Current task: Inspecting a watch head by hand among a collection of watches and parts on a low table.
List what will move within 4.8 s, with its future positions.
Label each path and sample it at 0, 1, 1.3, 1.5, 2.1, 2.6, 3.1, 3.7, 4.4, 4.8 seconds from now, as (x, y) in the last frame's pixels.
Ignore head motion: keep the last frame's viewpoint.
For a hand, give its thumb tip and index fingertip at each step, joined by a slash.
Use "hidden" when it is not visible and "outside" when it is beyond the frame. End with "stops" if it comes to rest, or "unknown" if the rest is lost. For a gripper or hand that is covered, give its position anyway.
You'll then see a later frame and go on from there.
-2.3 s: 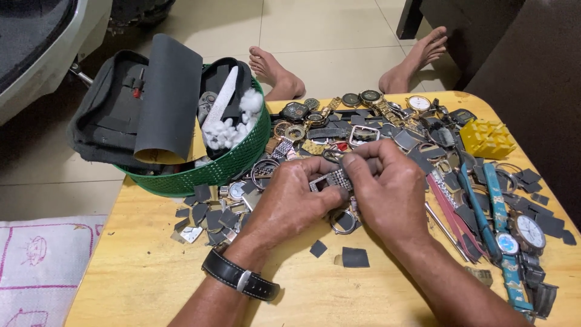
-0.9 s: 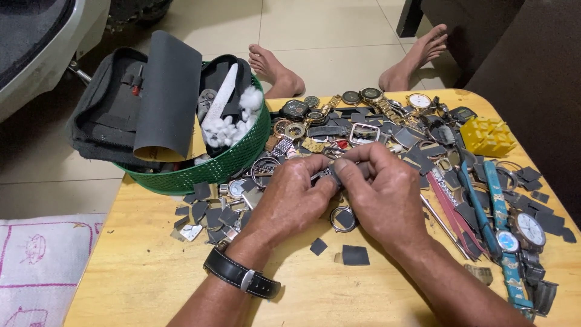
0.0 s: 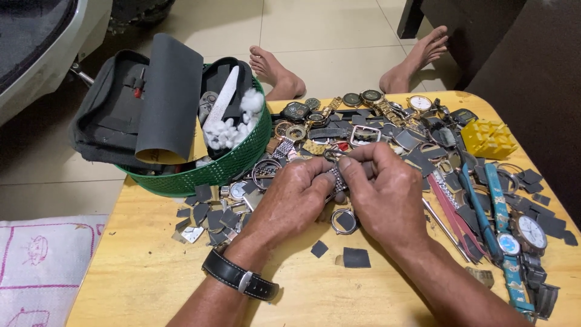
left hand: (329, 185)/(344, 193) (329, 180)/(342, 197) (329, 180)/(346, 186) (327, 179)/(343, 181) (327, 174)/(342, 180) (325, 173)/(339, 179) (325, 171)/(338, 177) (323, 172)/(339, 177) stops

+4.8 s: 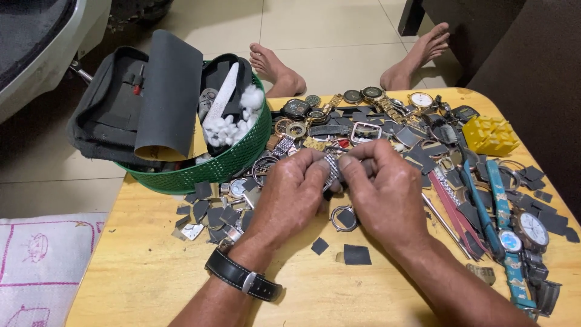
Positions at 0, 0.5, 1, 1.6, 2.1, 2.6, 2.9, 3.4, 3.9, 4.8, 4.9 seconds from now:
silver rectangular watch case with studded metal band: (331, 170) (336, 179) (338, 176) (337, 175) (335, 178) (334, 183) (339, 184) (335, 178) (333, 174) (329, 170) (333, 176)
left hand: (320, 167)/(336, 170) (328, 171)/(343, 176) (332, 173)/(345, 177) (331, 168)/(344, 175) (329, 170)/(342, 179) (326, 173)/(340, 180) (328, 181)/(340, 190) (326, 172)/(340, 178) (325, 168)/(339, 174) (316, 163)/(329, 170) (322, 167)/(337, 174)

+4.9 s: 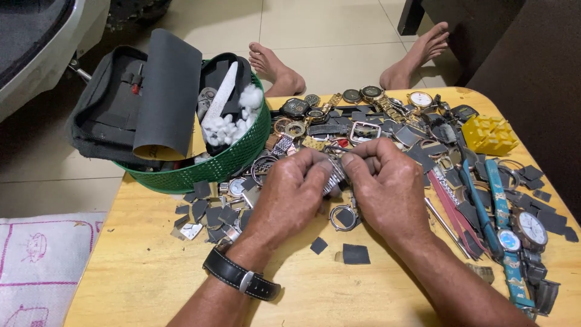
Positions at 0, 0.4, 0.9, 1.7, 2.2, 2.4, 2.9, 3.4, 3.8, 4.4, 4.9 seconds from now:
silver rectangular watch case with studded metal band: (334, 175) (332, 175) (333, 177) (339, 193) (340, 188) (342, 185) (337, 190) (341, 183) stops
left hand: (323, 167)/(338, 174) (323, 164)/(336, 171) (324, 164)/(338, 169) (328, 172)/(338, 164) (326, 174)/(339, 162) (327, 176)/(341, 163) (330, 173)/(344, 156) (325, 175)/(333, 143) stops
right hand: (350, 162)/(351, 160) (352, 162)/(350, 158) (344, 159)/(345, 156) (349, 160)/(355, 144) (354, 157)/(361, 140) (357, 154)/(361, 139) (340, 160)/(341, 148) (350, 155)/(356, 141) (350, 161)/(355, 141) (351, 159)/(359, 140) (348, 159)/(354, 144)

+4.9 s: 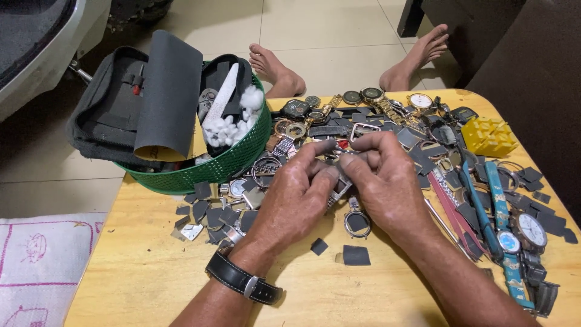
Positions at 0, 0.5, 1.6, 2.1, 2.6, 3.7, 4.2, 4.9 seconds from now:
silver rectangular watch case with studded metal band: (340, 185) (347, 178) (346, 178) (339, 170) (344, 174) (342, 178) (346, 181) (345, 173)
left hand: (327, 173)/(332, 143) (332, 179)/(344, 169) (329, 174)/(340, 174) (323, 167)/(332, 168) (328, 173)/(337, 173) (329, 174)/(338, 176) (329, 175)/(338, 177) (329, 170)/(338, 170)
right hand: (348, 160)/(353, 145) (360, 151)/(367, 137) (366, 149)/(371, 135) (353, 158)/(369, 135) (362, 152)/(370, 137) (353, 160)/(362, 137) (358, 157)/(366, 139) (363, 151)/(372, 136)

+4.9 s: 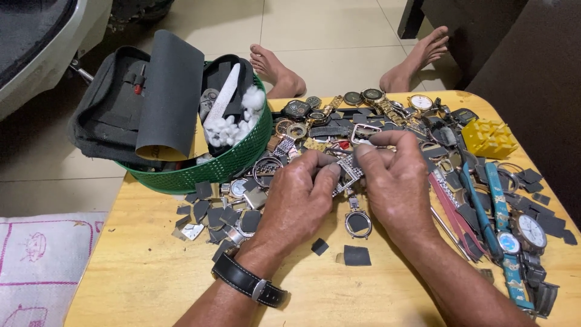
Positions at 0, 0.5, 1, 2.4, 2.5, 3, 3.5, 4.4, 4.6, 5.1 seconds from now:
left hand: (331, 171)/(339, 171) (335, 168)/(342, 171) (331, 162)/(338, 164) (339, 183)/(344, 177) (338, 179)/(340, 174) (330, 171)/(333, 165) (330, 170)/(334, 164) (343, 178)/(345, 176) (339, 174)/(341, 173) (339, 175)/(341, 173)
right hand: (365, 152)/(374, 137) (355, 159)/(364, 137) (354, 156)/(365, 137) (358, 147)/(363, 135) (350, 148)/(356, 132) (345, 158)/(357, 136) (358, 146)/(361, 134) (347, 148)/(355, 136) (343, 155)/(353, 135) (356, 150)/(361, 136)

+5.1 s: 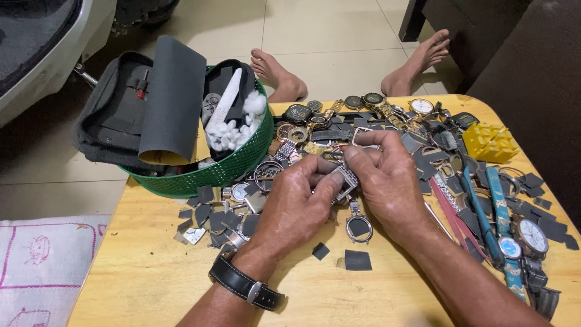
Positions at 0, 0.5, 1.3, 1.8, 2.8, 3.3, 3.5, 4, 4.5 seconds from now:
silver rectangular watch case with studded metal band: (345, 182) (336, 175) (334, 168) (339, 176) (335, 174) (338, 176) (335, 171) (336, 167) (346, 181)
left hand: (336, 177)/(339, 176) (326, 171)/(331, 169) (325, 166)/(328, 166) (328, 169)/(334, 170) (323, 167)/(331, 171) (328, 169)/(334, 172) (322, 164)/(328, 165) (324, 164)/(330, 165) (332, 174)/(338, 174)
right hand: (354, 152)/(358, 138) (339, 161)/(349, 135) (341, 158)/(353, 134) (339, 154)/(350, 133) (341, 159)/(353, 133) (345, 157)/(354, 137) (342, 158)/(353, 138) (351, 150)/(360, 136) (343, 153)/(351, 137)

